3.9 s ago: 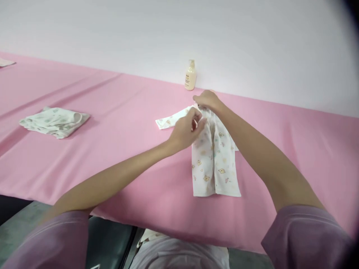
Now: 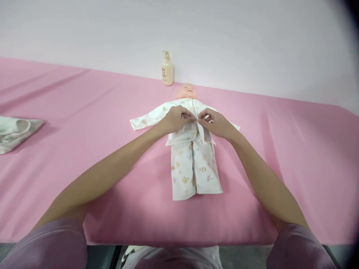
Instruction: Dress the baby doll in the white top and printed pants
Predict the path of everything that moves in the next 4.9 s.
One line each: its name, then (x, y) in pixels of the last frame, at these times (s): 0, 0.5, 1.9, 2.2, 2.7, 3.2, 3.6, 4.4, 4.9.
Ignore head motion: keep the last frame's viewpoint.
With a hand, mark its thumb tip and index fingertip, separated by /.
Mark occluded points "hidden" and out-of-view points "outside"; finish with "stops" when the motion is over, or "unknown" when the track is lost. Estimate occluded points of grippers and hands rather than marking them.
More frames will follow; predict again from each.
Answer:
left hand: (197, 120)/(193, 122) (197, 118)/(194, 118) (196, 123)/(189, 118) (197, 123)/(189, 118) (194, 120)/(190, 117) (195, 121)/(190, 119) (197, 122)/(186, 115) (198, 124)/(189, 116) (196, 123)/(186, 114)

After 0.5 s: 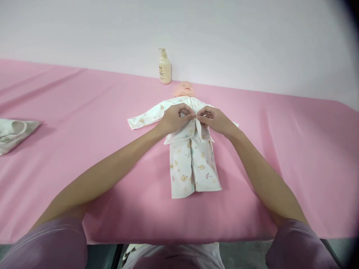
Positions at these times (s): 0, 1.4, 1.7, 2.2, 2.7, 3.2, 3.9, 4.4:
left hand: (195, 116)/(192, 116) (194, 121)/(187, 116) (195, 121)/(187, 116) (192, 117)/(188, 115) (193, 119)/(188, 117) (195, 120)/(184, 113) (196, 121)/(187, 114) (194, 121)/(184, 112)

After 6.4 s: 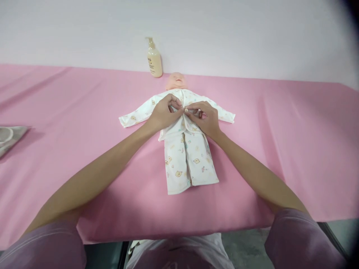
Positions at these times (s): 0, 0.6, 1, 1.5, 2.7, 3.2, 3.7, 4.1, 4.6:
left hand: (182, 112)/(178, 107) (178, 100)/(177, 98) (182, 100)/(180, 100) (183, 99)/(178, 104) (186, 99)/(180, 100) (183, 98)/(178, 101) (183, 98)/(181, 102) (179, 99)/(177, 100) (176, 91)/(177, 90)
right hand: (184, 111)/(186, 110) (186, 100)/(188, 99) (185, 104)/(187, 100) (186, 102)/(186, 99) (181, 101)/(183, 99) (179, 101)/(184, 99) (177, 99)/(184, 98) (181, 95)/(184, 96) (177, 91)/(182, 89)

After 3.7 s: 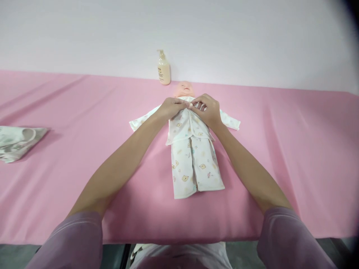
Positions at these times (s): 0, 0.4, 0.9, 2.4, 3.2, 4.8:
left hand: (190, 105)/(188, 109) (186, 106)/(184, 107) (184, 98)/(185, 97) unknown
right hand: (185, 106)/(191, 105) (189, 103)/(192, 103) (185, 98)/(189, 96) (182, 97)/(188, 100) (187, 99)/(189, 100) (215, 123)/(216, 113)

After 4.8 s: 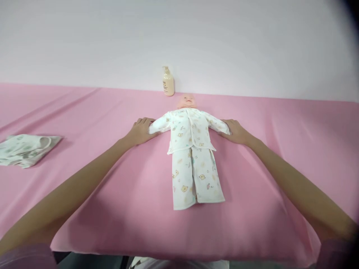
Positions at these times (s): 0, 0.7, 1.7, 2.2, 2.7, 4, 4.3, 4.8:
white baby top: (190, 129) (189, 128) (191, 134) (191, 142) stops
left hand: (161, 132)/(156, 123) (139, 130)/(138, 126) (165, 156)/(163, 157) (182, 207)/(175, 195) (175, 205)/(168, 205) (177, 221)/(179, 199) (183, 222)/(185, 196) (187, 226)/(190, 200)
right hand: (216, 132)/(217, 123) (234, 132)/(228, 123) (220, 153)/(222, 156) (195, 205)/(191, 195) (194, 200)/(194, 204) (209, 217)/(202, 194) (208, 216)/(201, 194) (210, 217)/(205, 195)

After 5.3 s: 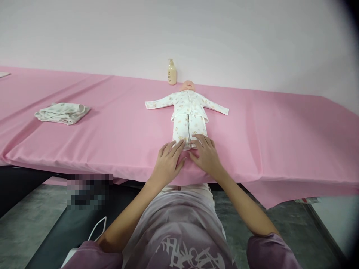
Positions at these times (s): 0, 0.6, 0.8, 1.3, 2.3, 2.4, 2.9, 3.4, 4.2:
left hand: (183, 157)/(187, 143) (172, 151)/(171, 150) (173, 145)/(168, 141) (175, 119)/(173, 120) (172, 122)/(170, 120) (171, 122)/(169, 119) (184, 96)/(188, 93) stops
right hand: (190, 150)/(188, 145) (192, 149)/(190, 150) (200, 137)/(199, 136) (203, 119)/(205, 121) (206, 123)/(212, 128) (208, 122)/(213, 125) (190, 97)/(188, 93) (191, 95)/(188, 91) (184, 97)/(188, 90)

